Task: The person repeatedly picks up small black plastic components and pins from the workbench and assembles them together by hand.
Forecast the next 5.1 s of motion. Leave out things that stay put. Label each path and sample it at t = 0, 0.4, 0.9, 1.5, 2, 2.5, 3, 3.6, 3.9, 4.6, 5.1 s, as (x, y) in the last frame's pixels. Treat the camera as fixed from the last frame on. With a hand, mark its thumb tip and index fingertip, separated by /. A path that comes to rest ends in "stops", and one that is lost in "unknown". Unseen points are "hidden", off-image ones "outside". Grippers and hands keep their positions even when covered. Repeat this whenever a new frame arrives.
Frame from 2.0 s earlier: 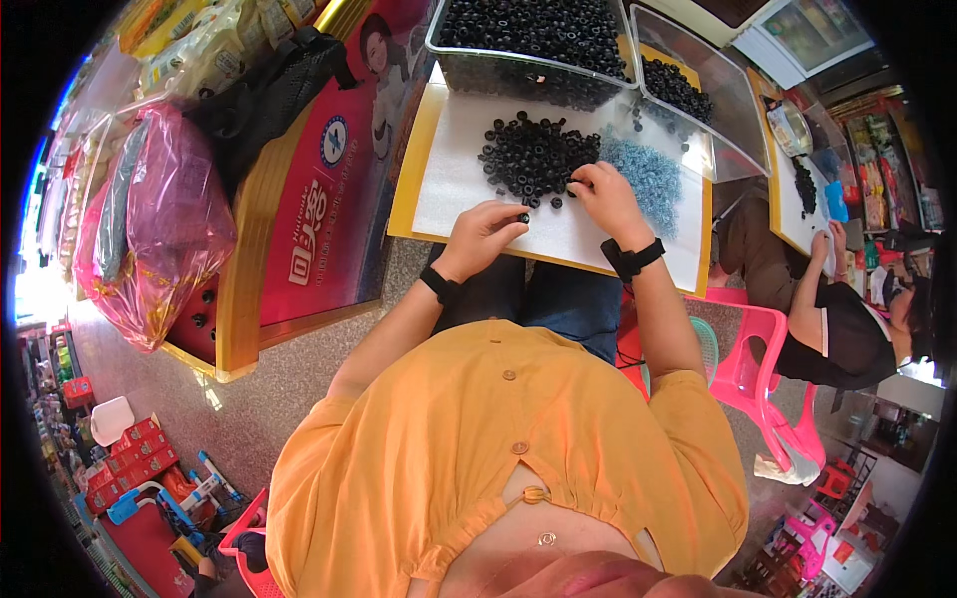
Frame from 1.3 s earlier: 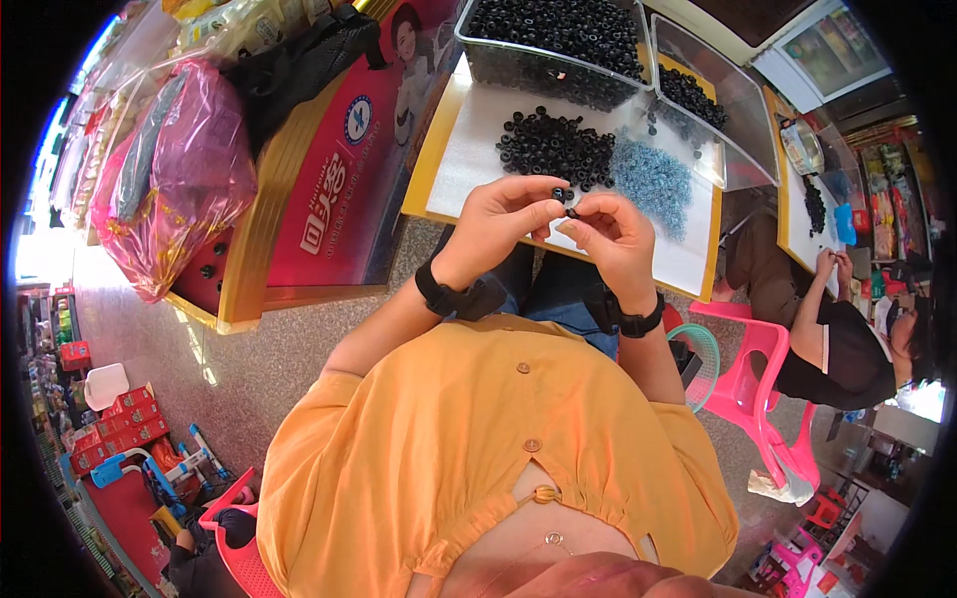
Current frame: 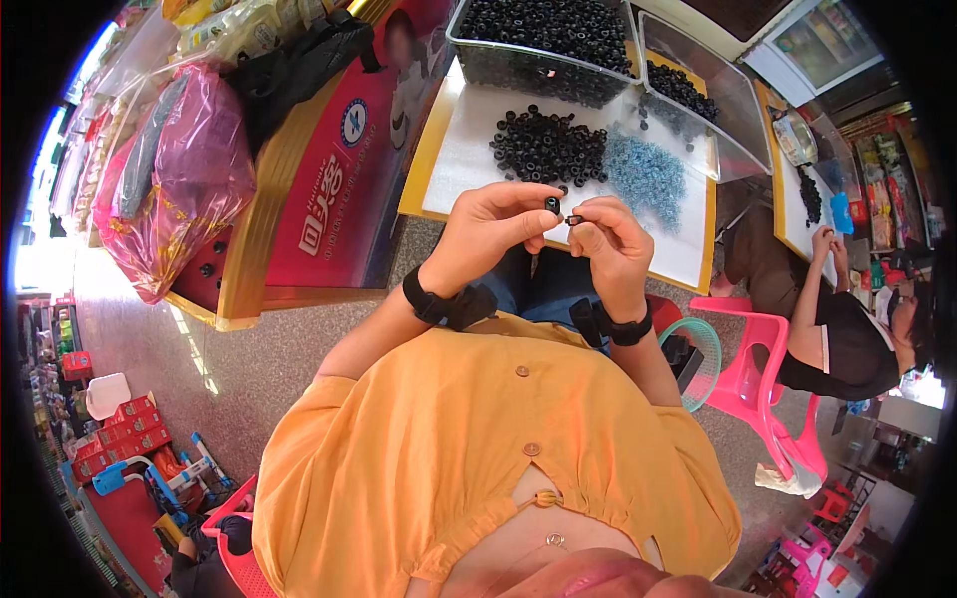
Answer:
black plastic ring housing: (552, 205) (562, 218) (565, 221) (569, 223) (567, 222) (573, 234) (574, 225) (586, 234) (574, 230) hidden hidden
small black plastic cap: (574, 220) (578, 220) (578, 219) (581, 221) (581, 221) (582, 234) (577, 225) (589, 235) (576, 230) hidden hidden
left hand: (548, 214)/(558, 192) (558, 232)/(564, 205) (558, 233)/(568, 205) (568, 239)/(574, 210) (564, 233)/(572, 205) (568, 246)/(585, 215) (575, 240)/(586, 212) (582, 245)/(597, 218) (559, 231)/(571, 204) (511, 188)/(513, 185) (511, 187)/(514, 182)
right hand: (578, 228)/(576, 213) (583, 229)/(584, 212) (583, 228)/(585, 213) (584, 229)/(588, 216) (589, 228)/(586, 216) (593, 221)/(565, 226) (587, 216)/(573, 225) (605, 226)/(581, 230) (582, 224)/(570, 227) (627, 58)/(628, 40) (581, 36)/(586, 29)

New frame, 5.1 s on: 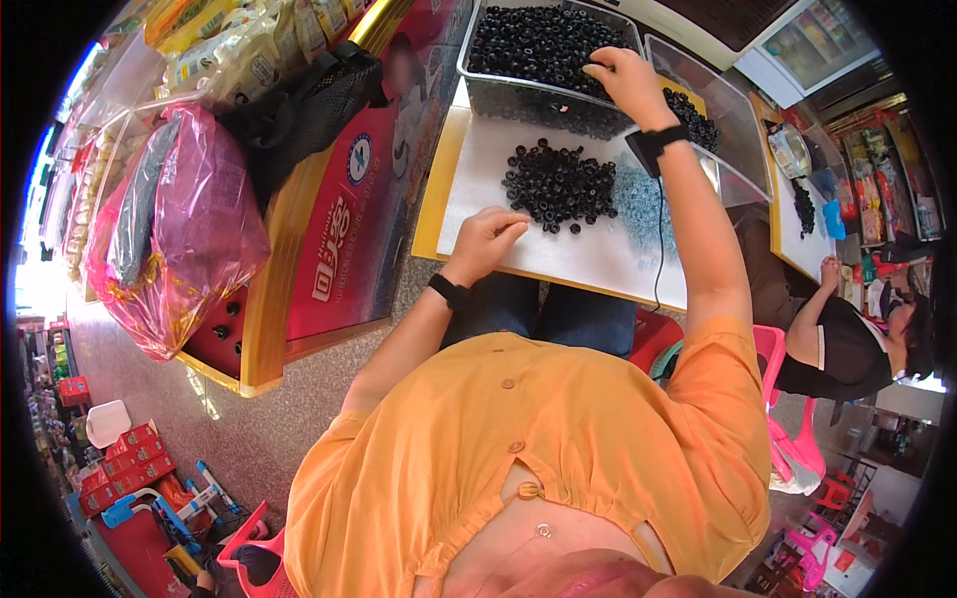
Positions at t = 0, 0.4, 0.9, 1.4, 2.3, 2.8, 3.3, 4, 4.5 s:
left hand: (522, 226)/(524, 220) (551, 245)/(562, 243) (565, 262)/(573, 261) (550, 243)/(558, 234) (590, 236)/(589, 233) (578, 230)/(575, 231) (586, 240)/(584, 236) (583, 252)/(580, 253) (576, 242)/(573, 248)
right hand: (591, 67)/(594, 59) (559, 254)/(569, 240) (590, 259)/(590, 250) (616, 229)/(616, 225) (606, 237)/(602, 237) (594, 242)/(593, 238) (593, 230)/(583, 250) (594, 251)/(590, 258) (585, 251)/(586, 250)

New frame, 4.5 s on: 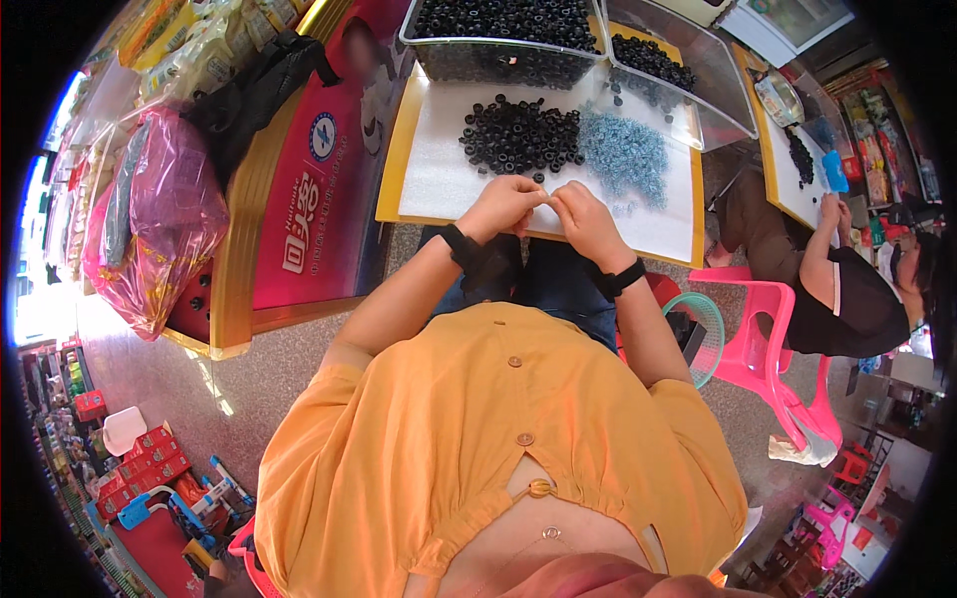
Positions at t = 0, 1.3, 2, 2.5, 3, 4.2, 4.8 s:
black plastic ring housing: hidden (535, 200) (535, 229) (478, 196) (457, 194) (542, 190) (555, 192)
left hand: (545, 193)/(545, 200) (541, 211)/(545, 196) (536, 239)/(545, 218) (483, 206)/(487, 190) (461, 201)/(463, 187) (540, 203)/(548, 181) (554, 206)/(559, 185)
right hand: (554, 201)/(557, 200) (556, 203)/(550, 194) (547, 223)/(533, 225) (512, 178)/(512, 174) (486, 159)/(485, 158) (572, 201)/(565, 189) (579, 215)/(579, 200)

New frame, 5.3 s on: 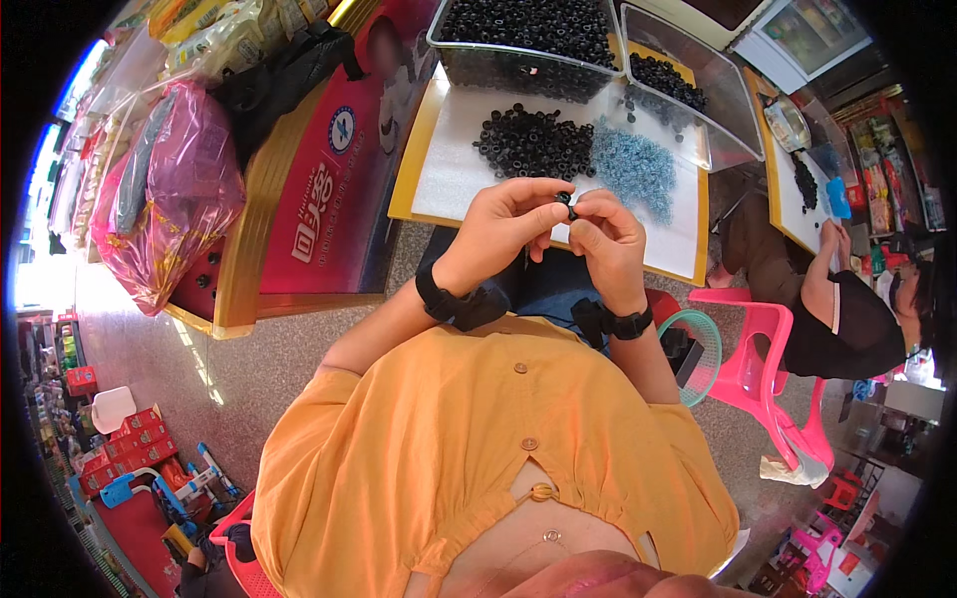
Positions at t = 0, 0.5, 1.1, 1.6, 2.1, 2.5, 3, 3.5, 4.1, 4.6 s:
black plastic ring housing: (564, 197) (563, 199) (562, 201) (555, 197) (553, 196) (554, 202) (549, 209) stops
left hand: (562, 207)/(569, 190) (560, 208)/(568, 193) (560, 208)/(569, 193) (554, 206)/(561, 189) (552, 206)/(561, 190) (552, 213)/(559, 192) (549, 225)/(552, 199) (552, 228)/(553, 203) (550, 227)/(553, 200) (543, 224)/(548, 196)

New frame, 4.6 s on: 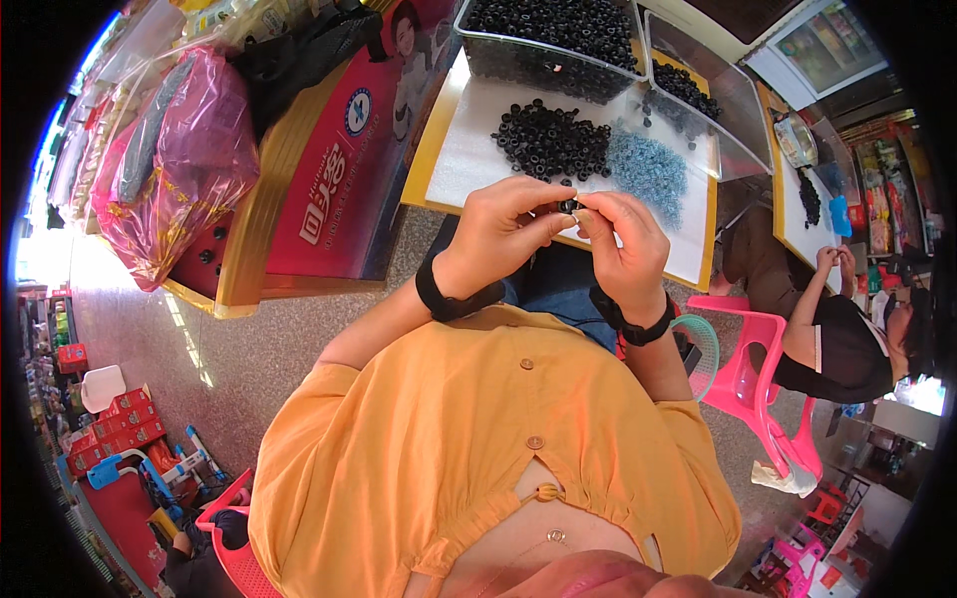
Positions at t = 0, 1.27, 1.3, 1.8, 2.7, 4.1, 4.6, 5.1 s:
black plastic ring housing: (568, 206) (574, 213) (575, 213) (577, 213) (574, 212) (576, 227) (587, 233) (584, 231)
small black plastic cap: (580, 206) (586, 213) (587, 213) (589, 211) (588, 211) (584, 229) (594, 233) (591, 232)
left hand: (564, 219)/(570, 192) (569, 223)/(578, 200) (570, 223)/(579, 200) (571, 224)/(583, 198) (569, 223)/(580, 200) (574, 239)/(584, 212) (585, 244)/(599, 219) (576, 239)/(597, 216)
right hand: (586, 211)/(588, 198) (593, 216)/(597, 204) (593, 216)/(597, 204) (594, 218)/(594, 206) (593, 213)/(592, 202) (592, 216)/(566, 226) (608, 220)/(574, 222) (613, 220)/(571, 219)

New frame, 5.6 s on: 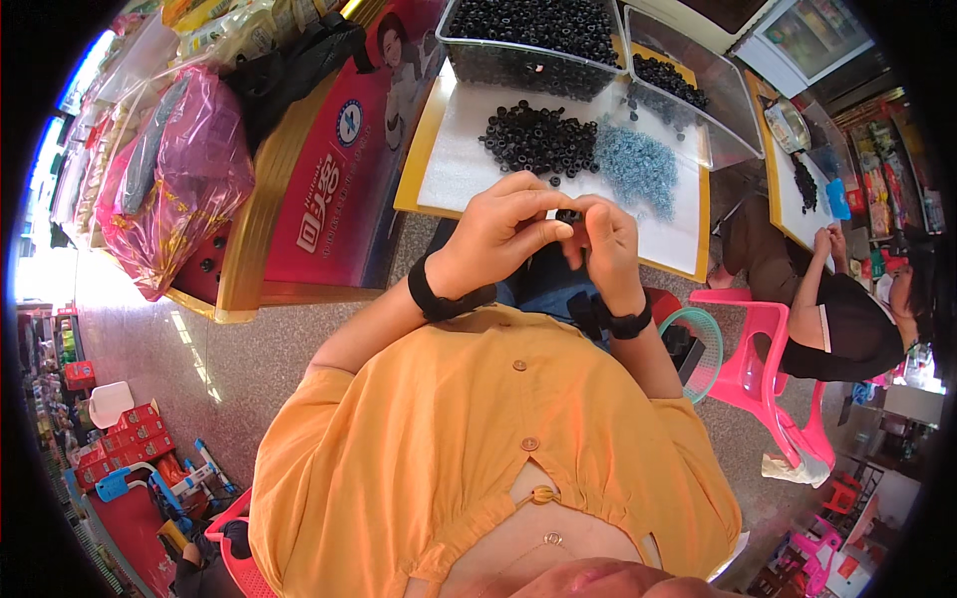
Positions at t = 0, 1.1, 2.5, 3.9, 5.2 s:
black plastic ring housing: (565, 217) (549, 194) (479, 169) (520, 180) (556, 206)
small translucent blue pin: hidden (549, 194) (479, 169) hidden hidden
small black plastic cap: (576, 217) (564, 205) (496, 174) (537, 179) (561, 205)
left hand: (564, 230)/(573, 205) (550, 210)/(552, 179) (477, 181)/(478, 155) (518, 192)/(523, 169) (553, 219)/(566, 188)
right hand: (588, 209)/(562, 220) (586, 183)/(574, 228) (506, 175)/(495, 164) (545, 184)/(538, 171) (568, 194)/(547, 200)

